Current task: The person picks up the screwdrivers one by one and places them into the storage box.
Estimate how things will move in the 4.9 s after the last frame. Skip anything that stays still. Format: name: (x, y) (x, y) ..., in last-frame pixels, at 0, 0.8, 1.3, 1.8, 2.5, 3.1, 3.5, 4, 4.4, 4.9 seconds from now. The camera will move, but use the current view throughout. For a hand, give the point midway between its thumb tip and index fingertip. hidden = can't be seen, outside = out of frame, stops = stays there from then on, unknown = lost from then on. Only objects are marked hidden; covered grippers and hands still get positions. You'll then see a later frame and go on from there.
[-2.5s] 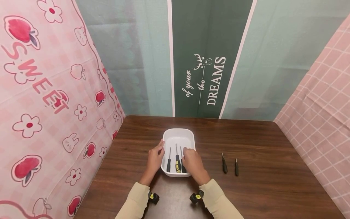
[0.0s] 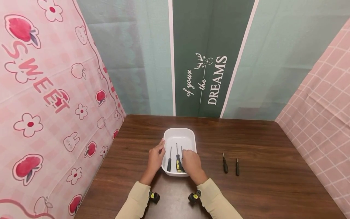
right hand: (188, 159) (188, 160) (188, 160) (188, 159) (185, 156) (185, 154) (185, 153) (186, 150) (188, 150) (192, 151)

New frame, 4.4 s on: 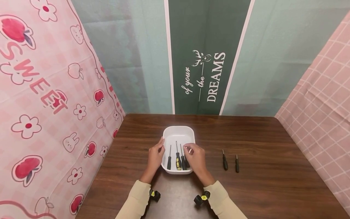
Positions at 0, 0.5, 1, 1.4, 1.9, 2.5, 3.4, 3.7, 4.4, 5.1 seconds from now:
right hand: (188, 148) (191, 149) (196, 150) (199, 152) (206, 155) (212, 157) (220, 160) (223, 160) (228, 161) (229, 161)

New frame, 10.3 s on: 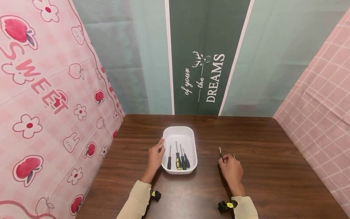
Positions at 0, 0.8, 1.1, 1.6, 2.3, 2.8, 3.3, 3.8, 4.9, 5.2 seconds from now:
black screwdriver with tapered handle: (222, 157) (221, 154) (220, 153) (216, 151) (210, 150) (207, 149) (204, 148) (199, 148) (193, 148) (191, 148)
right hand: (227, 161) (225, 158) (225, 157) (221, 155) (215, 154) (211, 152) (208, 151) (203, 151) (196, 151) (194, 152)

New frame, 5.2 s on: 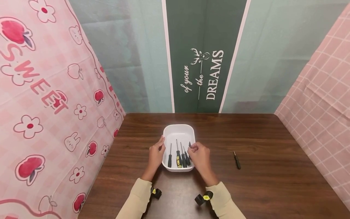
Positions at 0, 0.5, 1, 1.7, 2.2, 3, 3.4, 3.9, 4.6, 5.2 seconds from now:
black screwdriver with tapered handle: (190, 146) (183, 149) (181, 149) (177, 150) (175, 150) (174, 149) (174, 150) (174, 150) stops
right hand: (194, 150) (186, 153) (184, 154) (180, 154) (178, 154) stops

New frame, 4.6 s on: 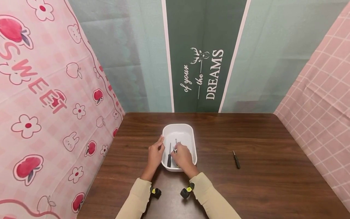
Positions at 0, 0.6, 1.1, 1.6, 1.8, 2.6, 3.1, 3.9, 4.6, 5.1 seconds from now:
black screwdriver with tapered handle: (174, 151) (174, 152) (173, 153) (173, 155) (173, 155) (173, 159) stops
right hand: (177, 153) (177, 154) (176, 154) (176, 155) (176, 155) (175, 154) (174, 153) (174, 150) (179, 148) (185, 148)

